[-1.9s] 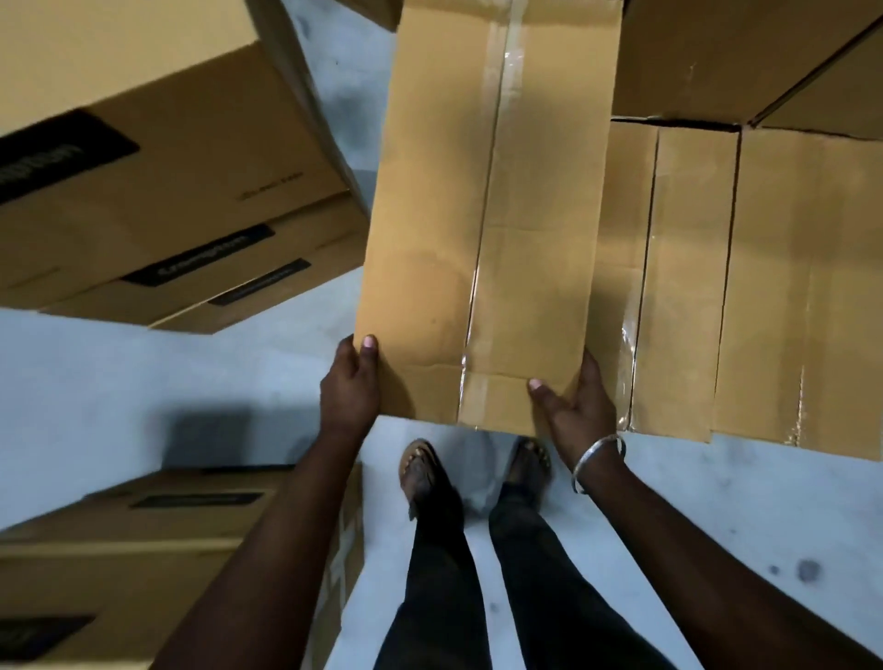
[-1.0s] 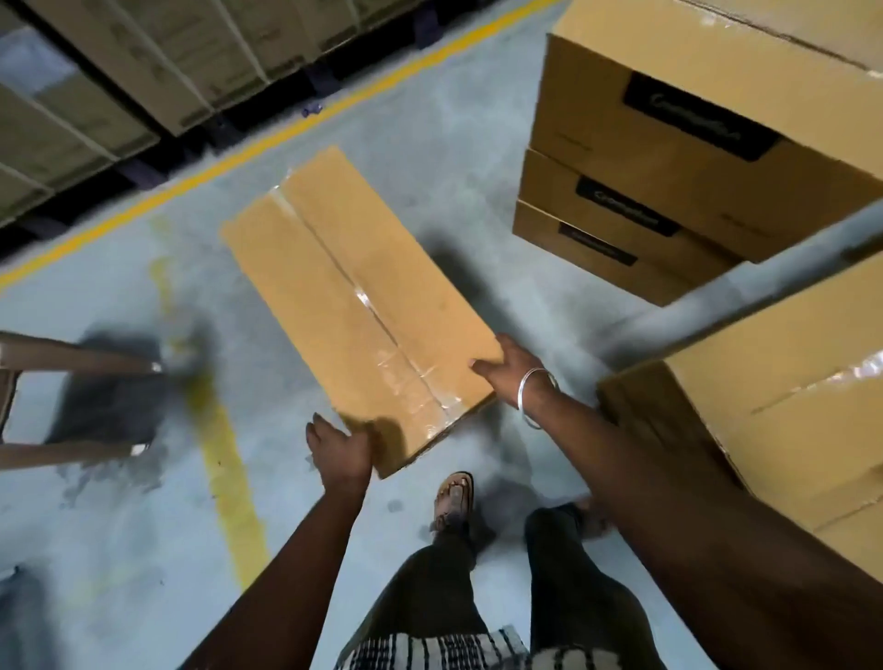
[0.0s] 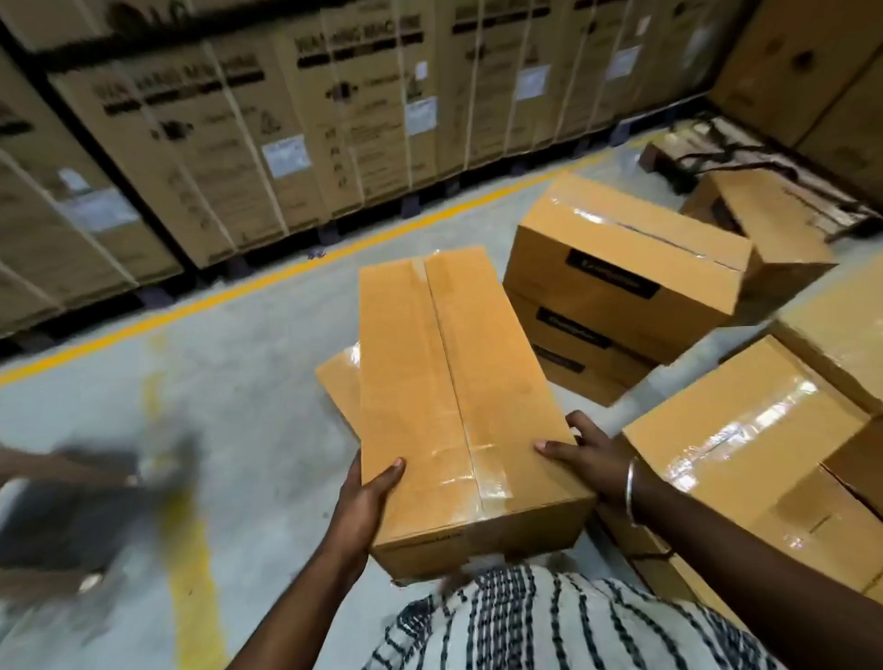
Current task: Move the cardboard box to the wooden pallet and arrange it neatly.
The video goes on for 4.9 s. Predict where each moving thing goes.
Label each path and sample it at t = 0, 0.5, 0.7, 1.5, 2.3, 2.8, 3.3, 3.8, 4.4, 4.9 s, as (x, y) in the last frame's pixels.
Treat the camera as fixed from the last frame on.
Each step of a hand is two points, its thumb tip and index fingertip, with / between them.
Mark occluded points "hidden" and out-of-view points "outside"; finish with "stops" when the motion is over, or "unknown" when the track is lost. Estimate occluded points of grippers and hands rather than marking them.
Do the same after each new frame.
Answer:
taped brown cardboard box: (455, 394) (719, 362) outside outside outside outside outside (878, 540) (861, 551) (880, 553)
left hand: (406, 457)/(390, 437) (622, 433)/(601, 379) (773, 485)/(751, 432) outside (835, 572)/(811, 513) (797, 519)/(789, 504) (777, 521)/(765, 483) (776, 524)/(769, 488) (752, 518)/(743, 479) (541, 475)/(523, 453)
right hand: (529, 445)/(548, 435) (815, 518)/(820, 485) outside outside outside (862, 646)/(880, 667) (868, 639)/(844, 649) (822, 667)/(767, 616) (764, 621)/(734, 589) (579, 491)/(578, 499)

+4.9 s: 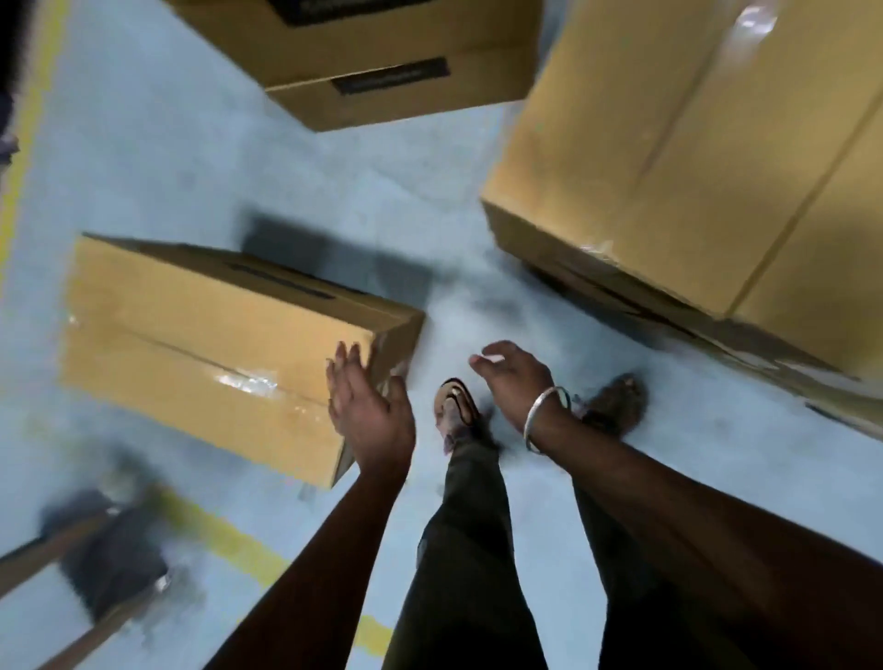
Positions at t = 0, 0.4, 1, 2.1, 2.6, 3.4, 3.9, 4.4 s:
taped brown cardboard box: (214, 359) (198, 364) (181, 414) hidden hidden hidden hidden outside
left hand: (392, 373)/(354, 348) (282, 445)/(282, 463) (176, 549)/(208, 530) unknown
right hand: (461, 360)/(471, 364) (308, 374)/(337, 308) (291, 408)/(300, 383) unknown

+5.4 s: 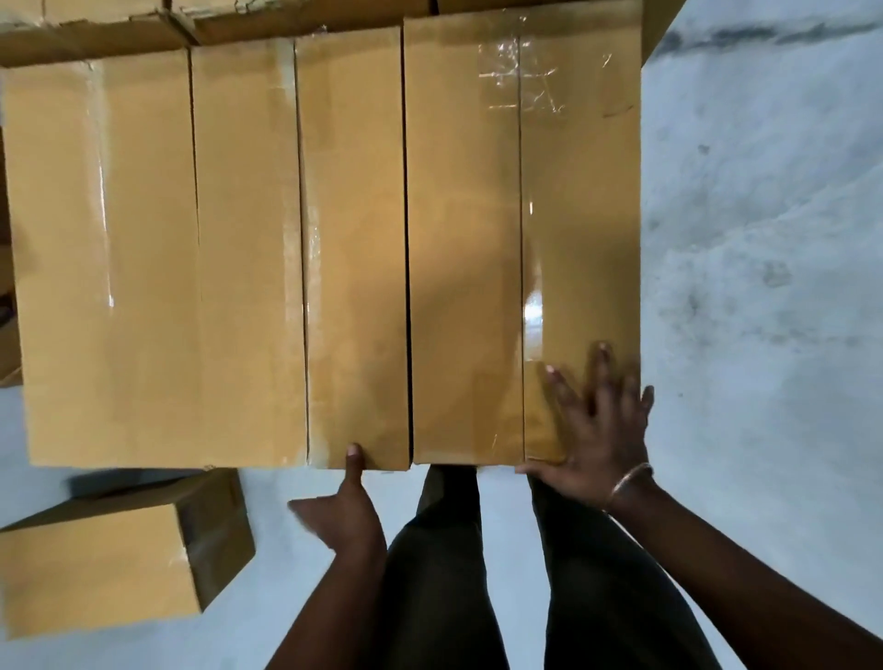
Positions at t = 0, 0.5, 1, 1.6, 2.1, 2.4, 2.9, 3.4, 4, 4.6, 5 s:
taped brown cardboard box: (524, 235) (517, 248) (513, 257) stops
taped brown cardboard box: (103, 564) (103, 564) (103, 564) (103, 564) (103, 564) (103, 564) (103, 564) (103, 564) (135, 540) outside outside
left hand: (355, 448)/(301, 498) (382, 443)/(378, 433) (265, 535)/(288, 511) outside outside outside outside (81, 637)/(102, 630) (121, 619)/(139, 619) outside outside
right hand: (516, 467)/(551, 363) (465, 464)/(481, 388) (434, 576)/(449, 473) outside outside outside outside (59, 565)/(78, 542) (102, 549)/(114, 521) outside outside

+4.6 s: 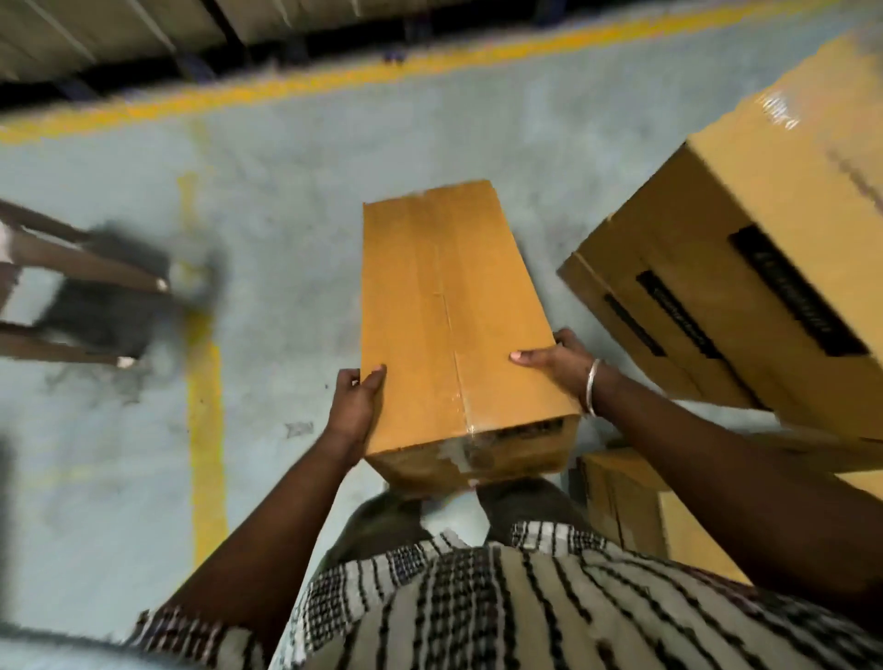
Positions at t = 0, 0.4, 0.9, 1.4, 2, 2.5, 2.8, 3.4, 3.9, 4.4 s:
taped brown cardboard box: (448, 315) (514, 304) (768, 619) outside outside outside outside outside outside outside
left hand: (380, 363)/(371, 376) (361, 394)/(353, 389) outside outside outside outside outside outside outside outside
right hand: (509, 358)/(534, 343) (579, 488)/(636, 446) outside outside outside outside outside outside outside outside

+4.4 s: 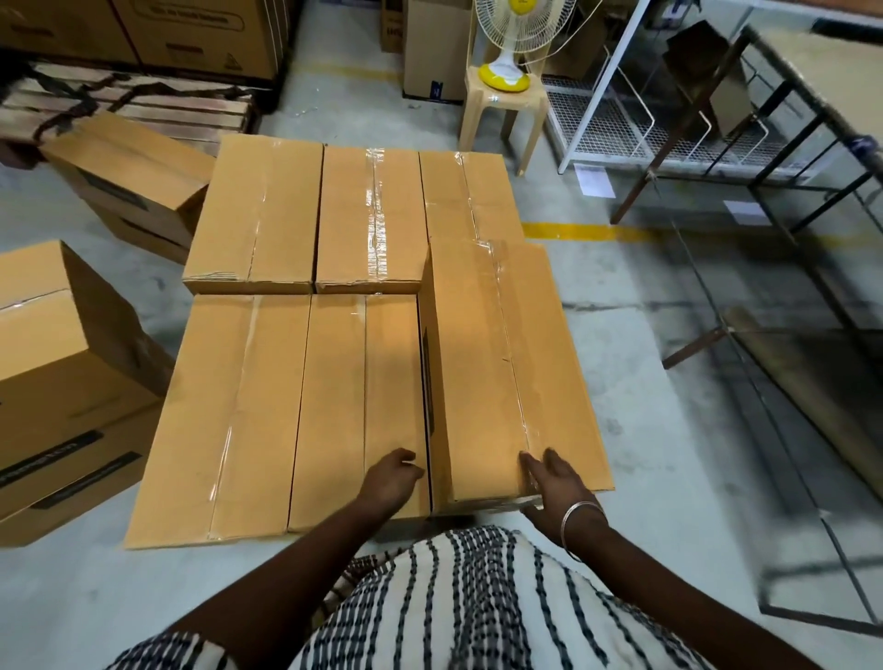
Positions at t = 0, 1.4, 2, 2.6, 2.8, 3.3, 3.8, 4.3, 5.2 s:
taped brown cardboard box: (48, 325) (48, 325) (48, 325) (48, 325) (41, 386) (75, 422) (93, 398) (225, 371) (335, 428)
left hand: (420, 469)/(415, 459) outside outside outside outside outside outside outside (125, 336)/(142, 307)
right hand: (523, 507)/(523, 451) (162, 663)/(165, 633) outside outside/(20, 377) (1, 360)/(54, 341) (6, 335)/(81, 316) outside/(34, 318) outside/(60, 459) outside

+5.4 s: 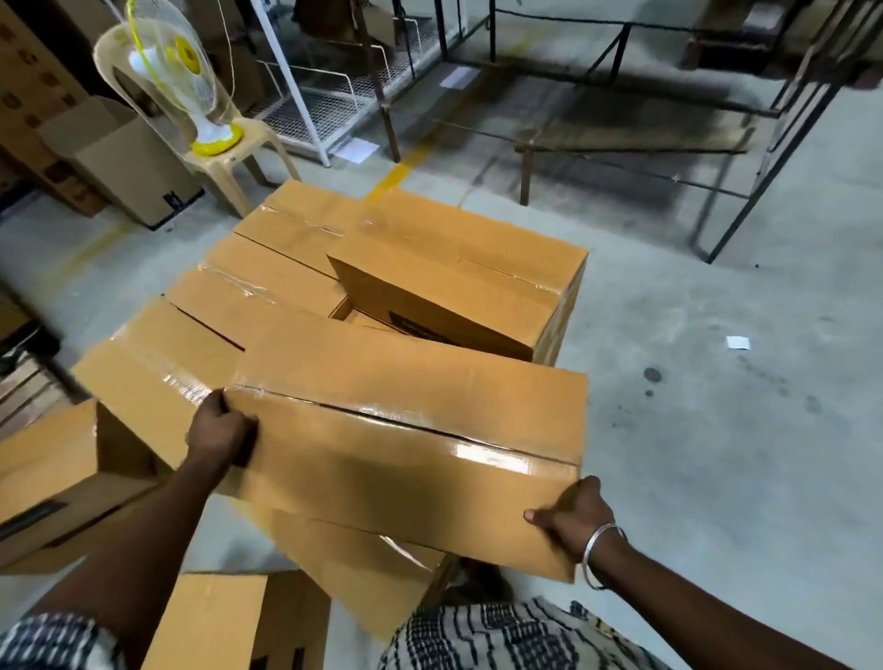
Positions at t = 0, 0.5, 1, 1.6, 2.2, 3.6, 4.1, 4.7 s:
taped brown cardboard box: (403, 431) (393, 396) (392, 390) (420, 362) (422, 354) (402, 334) (400, 356) (293, 493)
left hand: (250, 421)/(242, 405) (272, 358)/(264, 352) (363, 441)/(318, 443) (434, 442)/(387, 458) (469, 465)/(439, 482) (442, 476)/(417, 489) (411, 573)/(399, 569) outside
right hand: (525, 517)/(573, 496) (468, 468)/(519, 462) (480, 415)/(471, 347) (500, 394)/(483, 330) (564, 381)/(496, 335) (537, 368)/(483, 325) (485, 465)/(443, 436) outside

